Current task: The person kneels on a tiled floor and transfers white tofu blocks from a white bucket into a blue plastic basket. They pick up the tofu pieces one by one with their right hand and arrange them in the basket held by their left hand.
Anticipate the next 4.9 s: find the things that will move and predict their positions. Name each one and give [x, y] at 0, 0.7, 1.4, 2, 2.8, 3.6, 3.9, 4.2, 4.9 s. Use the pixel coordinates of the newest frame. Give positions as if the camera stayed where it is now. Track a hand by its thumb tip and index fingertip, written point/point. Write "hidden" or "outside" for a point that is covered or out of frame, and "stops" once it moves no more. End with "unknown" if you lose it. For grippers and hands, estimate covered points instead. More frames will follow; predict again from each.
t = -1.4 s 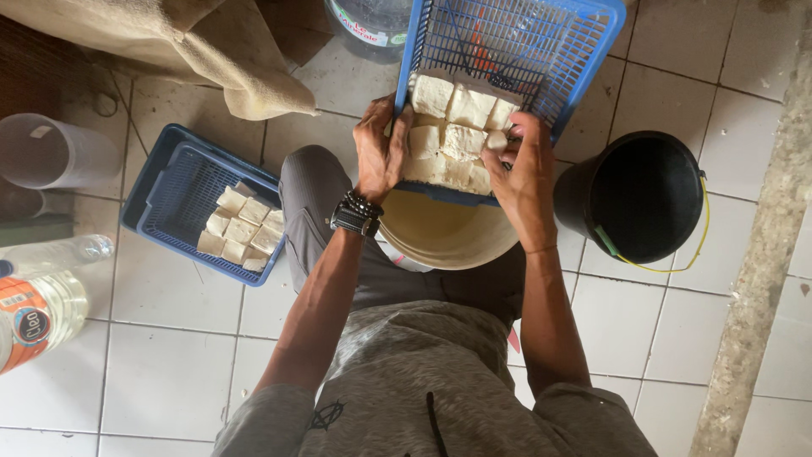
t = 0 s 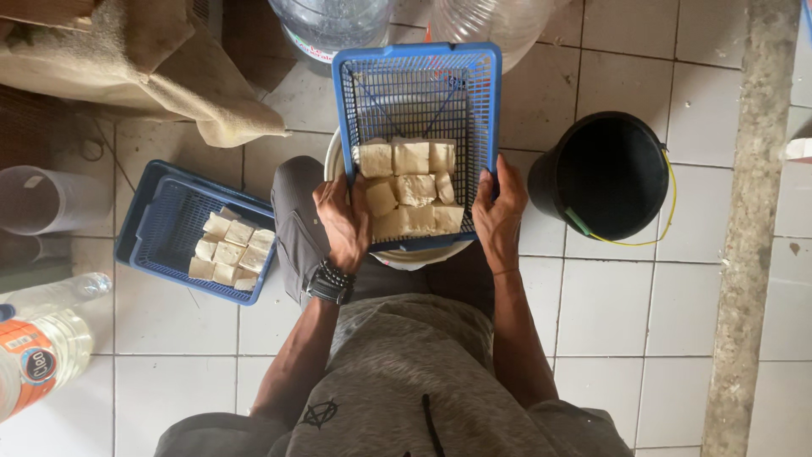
blue plastic basket: [416, 142] [413, 142] [401, 167] stops
kitchen knife: hidden hidden [532, 276] [537, 328] [473, 206] [471, 208] [466, 206] [447, 206] [442, 200]
white tofu block: [376, 159] [387, 152] [491, 163] [491, 163] [491, 163] [428, 172] [404, 175] [367, 173] [378, 178]
small tofu piece: [444, 188] [444, 187] [426, 204] [426, 204] [426, 204] [426, 204] [426, 204] [426, 204] hidden
left hand: [356, 178]/[357, 189] [355, 184]/[359, 196] [334, 215]/[338, 210] [368, 186]/[357, 170] [397, 191]/[402, 161] [398, 188]/[390, 172] [385, 168]/[382, 153] [356, 151]/[363, 133] [384, 165]/[387, 146]
right hand: [484, 172]/[494, 153] [484, 170]/[494, 152] [572, 211]/[576, 218] [530, 327]/[540, 323] [456, 218]/[446, 200] [451, 218]/[447, 201] [448, 215]/[445, 196] [435, 217]/[432, 201] [425, 204]/[424, 194]

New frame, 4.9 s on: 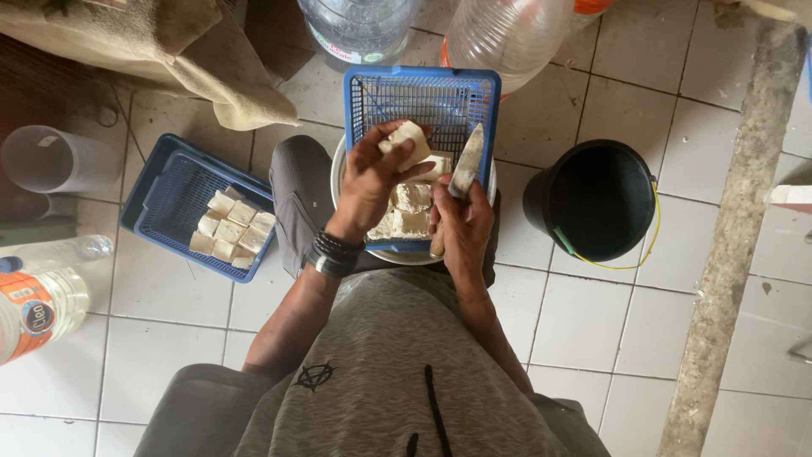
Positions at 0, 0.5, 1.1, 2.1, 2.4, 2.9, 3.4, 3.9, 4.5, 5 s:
kitchen knife: [459, 182] [460, 168] [445, 168] [413, 185] [418, 185] [422, 183] [426, 185] [423, 185] [432, 148] [391, 102]
white tofu block: [406, 145] [427, 165] [391, 162] [390, 156] [394, 156] [400, 162] [393, 163] [389, 164] [385, 156] [331, 141]
thin tofu slice: hidden hidden hidden hidden hidden hidden hidden [417, 159] [408, 148] [368, 102]
left hand: [406, 145]/[410, 128] [402, 164]/[411, 117] [394, 155]/[416, 137] [403, 158]/[410, 133] [407, 159]/[413, 133] [412, 168]/[421, 146] [412, 168]/[409, 145] [413, 171]/[414, 150] [404, 159]/[403, 132] [355, 138]/[348, 126]
right hand: [440, 188]/[440, 179] [437, 174]/[435, 170] [431, 186]/[435, 167] [416, 198]/[417, 185] [419, 198]/[420, 187] [418, 197]/[413, 198] [422, 201]/[424, 209] [418, 202]/[417, 207] [408, 159]/[415, 153] [372, 117]/[384, 109]

